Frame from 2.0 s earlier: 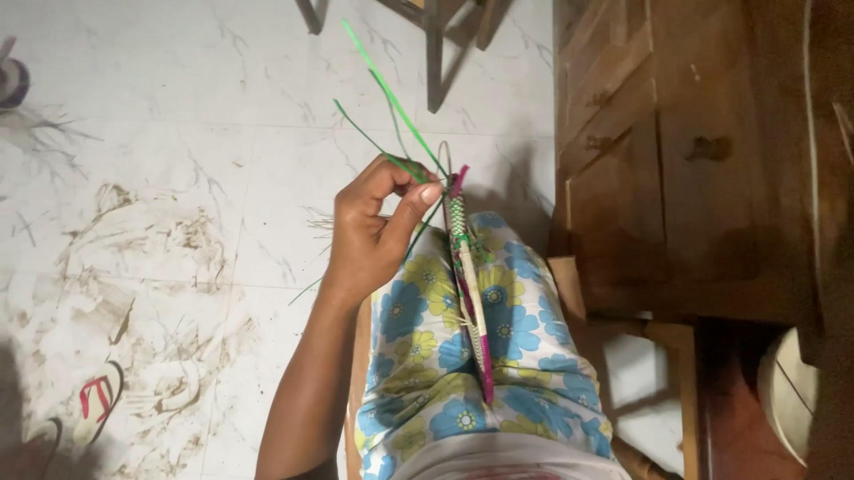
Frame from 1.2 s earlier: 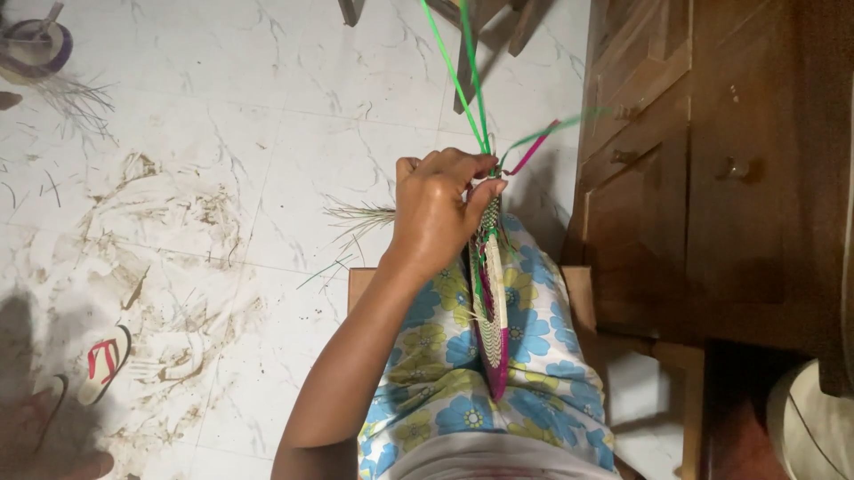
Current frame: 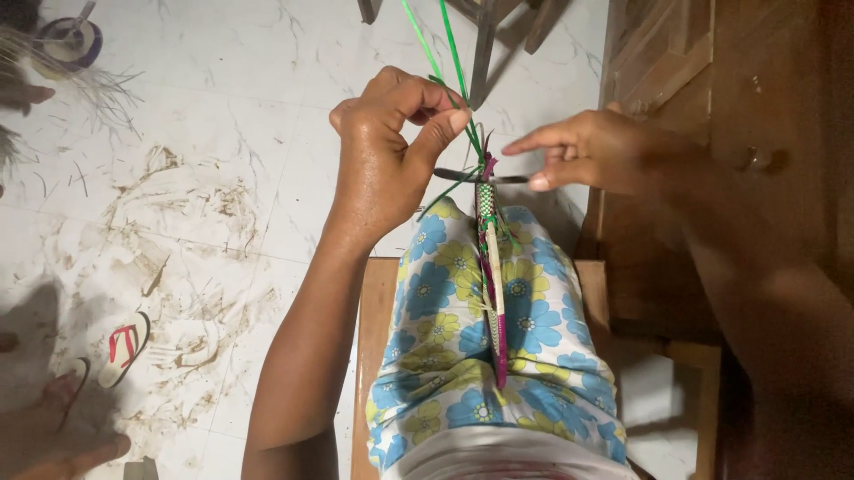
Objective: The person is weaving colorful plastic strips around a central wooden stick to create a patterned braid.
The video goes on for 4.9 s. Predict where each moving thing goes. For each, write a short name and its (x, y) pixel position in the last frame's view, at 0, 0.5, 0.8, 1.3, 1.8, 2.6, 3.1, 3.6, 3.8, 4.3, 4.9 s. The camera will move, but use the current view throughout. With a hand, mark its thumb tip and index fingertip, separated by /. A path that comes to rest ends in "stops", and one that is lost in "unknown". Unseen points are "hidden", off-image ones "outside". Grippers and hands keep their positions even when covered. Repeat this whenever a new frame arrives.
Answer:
curved knife with wooden handle: (540, 179) (526, 166) (524, 167) (527, 171) (530, 181) (543, 179) (544, 170) (559, 176) (541, 170) (536, 165) (534, 164)
dark green strip: (456, 107) (441, 110) (441, 123) (291, 127) hidden hidden hidden hidden hidden hidden hidden
left hand: (464, 116)/(454, 129) (459, 123)/(451, 135) (457, 133)/(456, 137) (340, 129)/(331, 128) (392, 111)/(383, 83) (476, 102)/(457, 126) (477, 97)/(460, 121) (470, 93)/(450, 115) (475, 93)/(457, 115) (488, 105)/(475, 124) (480, 143)/(469, 161)
right hand: (535, 183)/(509, 157) (517, 174)/(491, 154) (517, 175)/(493, 158) (522, 180)/(497, 165) (537, 189)/(499, 161) (550, 185)/(501, 163) (545, 174)/(512, 151) (568, 186)/(538, 154) (542, 177)/(515, 144) (535, 173)/(507, 155) (529, 173)/(510, 167)

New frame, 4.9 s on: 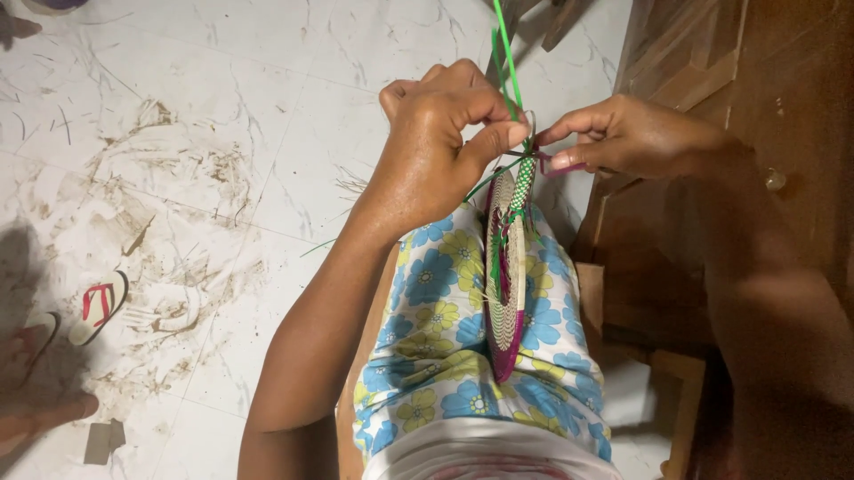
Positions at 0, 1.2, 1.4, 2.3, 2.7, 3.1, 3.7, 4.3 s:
curved knife with wooden handle: (560, 159) (687, 173) (631, 140) (563, 116) (558, 84) (535, 82) (533, 76) (515, 108)
left hand: (524, 126)/(508, 145) (498, 150)/(494, 140) (547, 157)/(548, 145) (541, 128)/(534, 121) (548, 116)/(544, 120) (543, 118)/(544, 125) (546, 116)/(548, 133) (519, 109)/(516, 111)
right hand: (555, 167)/(534, 159) (709, 118)/(697, 128) (635, 131)/(636, 108) (562, 112)/(566, 78) (563, 101)/(561, 61) (546, 102)/(536, 74) (542, 95)/(540, 54) (551, 133)/(534, 120)

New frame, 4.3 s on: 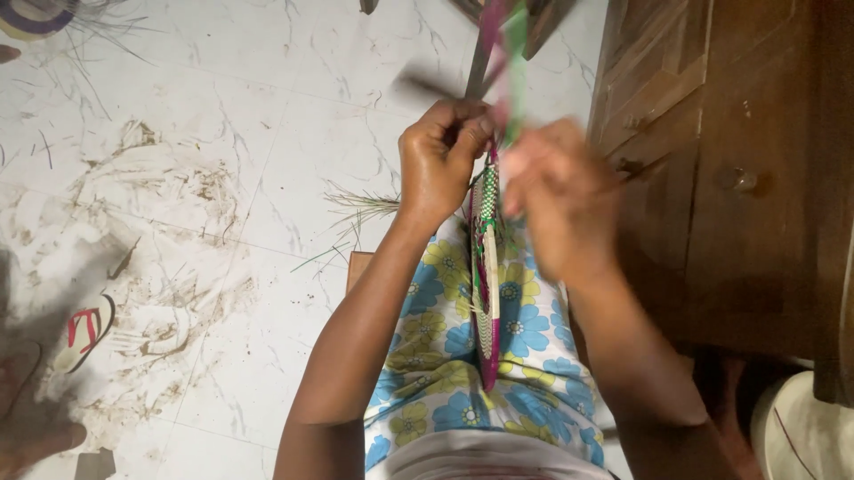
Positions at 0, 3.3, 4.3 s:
woven fan with braided handle: (488, 271) (498, 274) (462, 280)
left hand: (495, 120)/(493, 121) (522, 172)/(516, 154) (443, 170)/(443, 174)

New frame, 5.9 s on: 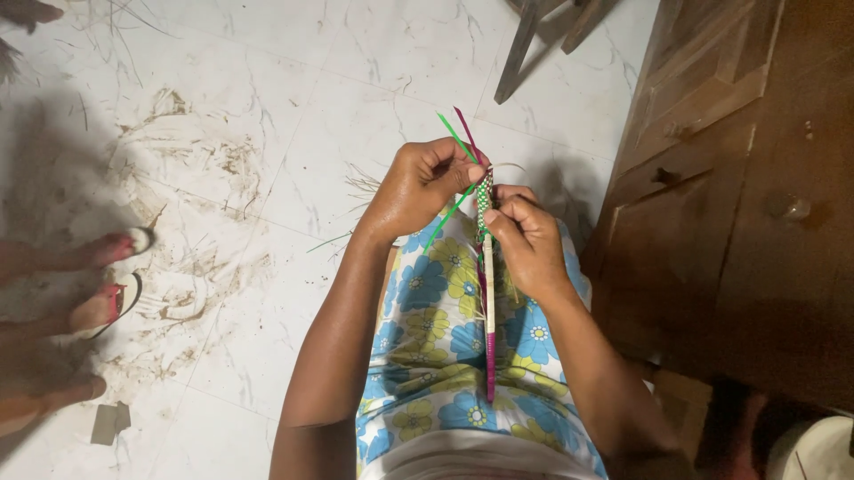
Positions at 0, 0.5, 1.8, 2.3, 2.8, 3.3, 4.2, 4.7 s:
woven fan with braided handle: (487, 284) (488, 285) (491, 285) (488, 287) (487, 285) (484, 286) (463, 284) (464, 285)
left hand: (478, 174)/(474, 178) (483, 174)/(479, 179) (476, 179)/(474, 179) (476, 185)/(481, 177) (472, 188)/(479, 170) (468, 187)/(475, 169) (426, 190)/(440, 174) (439, 184)/(440, 180)
right hand: (487, 214)/(501, 235) (494, 202)/(496, 224) (491, 200)/(487, 216) (486, 209)/(489, 231) (486, 208)/(497, 232) (480, 207)/(492, 230) (465, 219)/(467, 237) (457, 216)/(472, 241)

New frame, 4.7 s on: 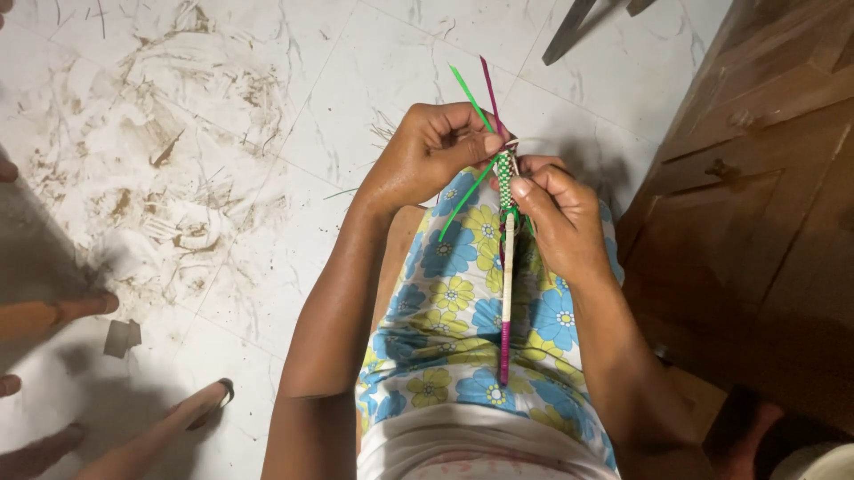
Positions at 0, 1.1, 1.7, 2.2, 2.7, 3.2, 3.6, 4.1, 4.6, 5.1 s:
left hand: (500, 145)/(500, 141) (508, 145)/(504, 149) (510, 140)/(502, 141) (515, 157)/(513, 148) (513, 142)/(497, 144) (504, 159)/(514, 176) (503, 146)/(524, 126) (511, 187)/(502, 171) (507, 200)/(503, 195) (504, 137)/(496, 132)
right hand: (512, 184)/(523, 215) (509, 181)/(526, 204) (510, 169)/(520, 188) (513, 177)/(520, 193) (523, 167)/(535, 188) (520, 169)/(537, 192) (515, 171)/(532, 193) (517, 169)/(534, 192) (510, 169)/(527, 192) (500, 168)/(517, 195)

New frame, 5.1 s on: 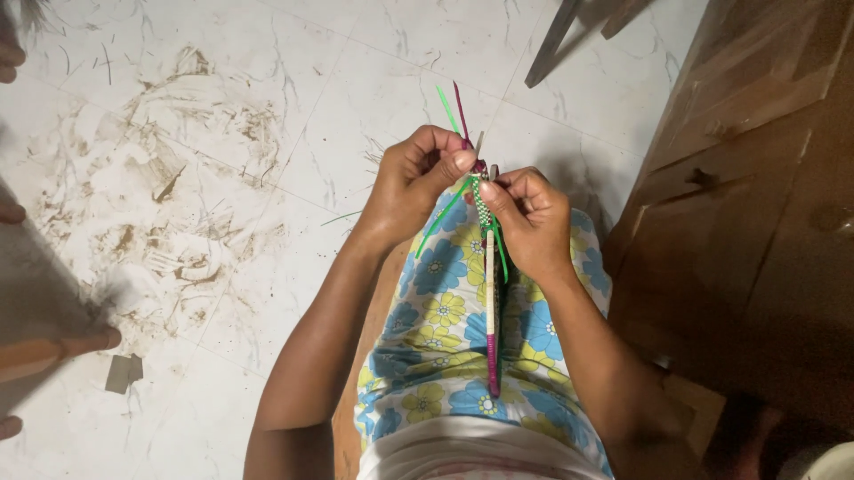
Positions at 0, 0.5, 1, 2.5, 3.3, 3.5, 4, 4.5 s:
left hand: (476, 158)/(470, 154) (471, 156)/(468, 161) (469, 156)/(467, 161) (490, 189)/(483, 171) (485, 190)/(461, 137) (488, 192)/(469, 144) (476, 188)/(471, 166) (472, 190)/(463, 164)
right hand: (477, 187)/(495, 211) (484, 188)/(502, 215) (485, 190)/(503, 216) (490, 193)/(498, 198) (490, 223)/(497, 223) (490, 217)/(493, 215) (477, 215)/(484, 216) (492, 223)/(498, 225)

